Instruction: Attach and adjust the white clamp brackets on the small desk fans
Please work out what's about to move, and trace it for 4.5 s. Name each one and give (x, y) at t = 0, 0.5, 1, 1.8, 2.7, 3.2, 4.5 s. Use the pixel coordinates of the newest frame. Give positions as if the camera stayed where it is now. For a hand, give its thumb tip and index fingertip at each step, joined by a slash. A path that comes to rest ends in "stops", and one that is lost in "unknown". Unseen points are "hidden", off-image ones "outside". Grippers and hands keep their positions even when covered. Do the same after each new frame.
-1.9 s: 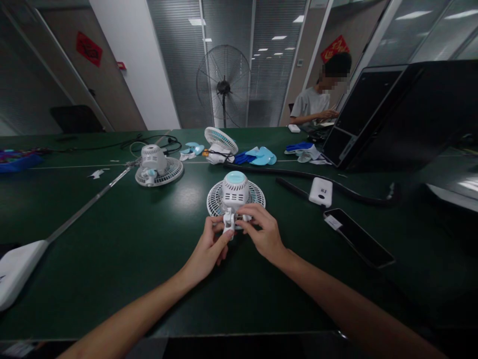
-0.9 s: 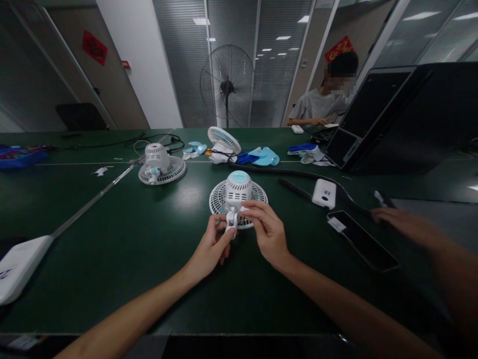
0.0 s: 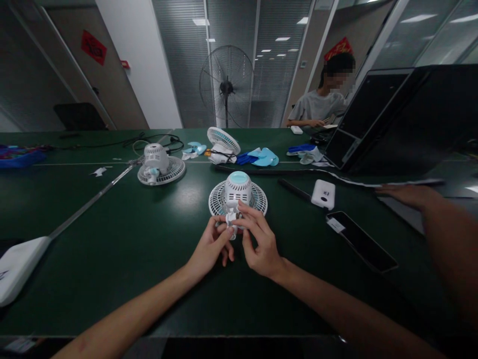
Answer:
right hand: (246, 233)/(233, 224) (244, 218)/(245, 209) (243, 221)/(241, 213) (241, 222)/(239, 221) (240, 224)/(241, 220) (238, 224)/(239, 222) (241, 225)/(233, 217)

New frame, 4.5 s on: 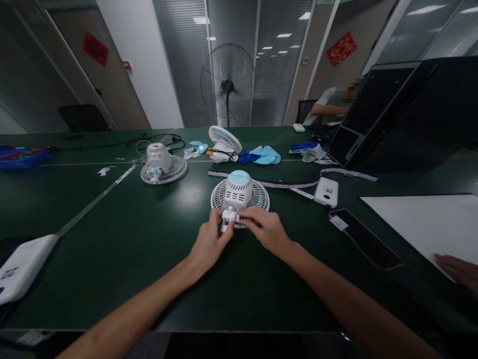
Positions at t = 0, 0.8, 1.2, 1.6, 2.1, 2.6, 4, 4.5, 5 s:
right hand: (243, 223)/(235, 214) (241, 222)/(237, 219) (239, 220)/(238, 224) (238, 216)/(237, 226) (240, 225)/(238, 219) (239, 215)/(239, 225) (240, 225)/(239, 217) (240, 223)/(238, 217) (240, 217)/(238, 221)

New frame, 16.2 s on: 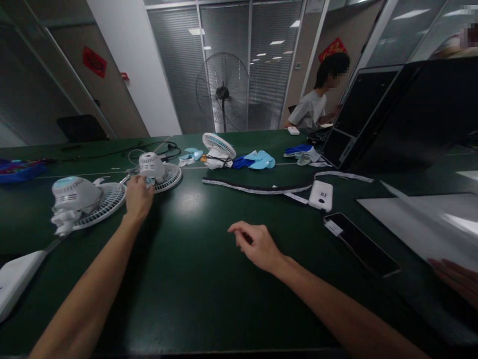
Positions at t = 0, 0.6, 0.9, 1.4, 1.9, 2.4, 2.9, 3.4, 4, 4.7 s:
white desk fan without cap: (157, 173) (156, 173) (155, 176) (187, 200) (231, 208) stops
white clamp bracket: (152, 184) (152, 184) (152, 184) (193, 231) (217, 249) (216, 244) (216, 238) (219, 233) stops
small light blue knob: hidden hidden (182, 197) (182, 197) (182, 197) (199, 206) (217, 214) (234, 223) (240, 224) (229, 226)
left hand: (154, 185)/(148, 176) (160, 178)/(152, 176) (157, 184)/(155, 183) (193, 218)/(192, 217) (224, 231)/(229, 227) (216, 254)/(218, 245) (223, 245)/(223, 235) (225, 242)/(224, 229) (228, 242)/(223, 235) (226, 242)/(222, 228)
right hand: (236, 234)/(228, 233) (236, 237)/(227, 236) (235, 236)/(226, 236) (225, 249)/(220, 222) (222, 281)/(223, 259) (224, 271)/(219, 266) (239, 225)/(235, 225) (238, 226)/(234, 225) (241, 219)/(240, 224) (232, 230)/(227, 226)

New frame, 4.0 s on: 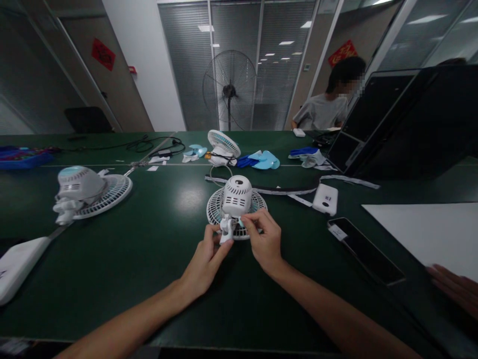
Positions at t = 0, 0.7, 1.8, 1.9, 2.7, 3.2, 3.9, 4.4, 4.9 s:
small light blue knob: (241, 222) (230, 224) (232, 227) stops
left hand: (230, 240)/(226, 232) (229, 240)/(224, 225) (230, 245)/(224, 230) (230, 245)/(224, 230) (230, 246)/(221, 238) stops
right hand: (245, 218)/(243, 222) (235, 227)/(231, 223) (236, 224)/(237, 234) (236, 230)/(236, 224) (236, 230)/(235, 233) (235, 229)/(237, 236) (238, 235)/(232, 226) stops

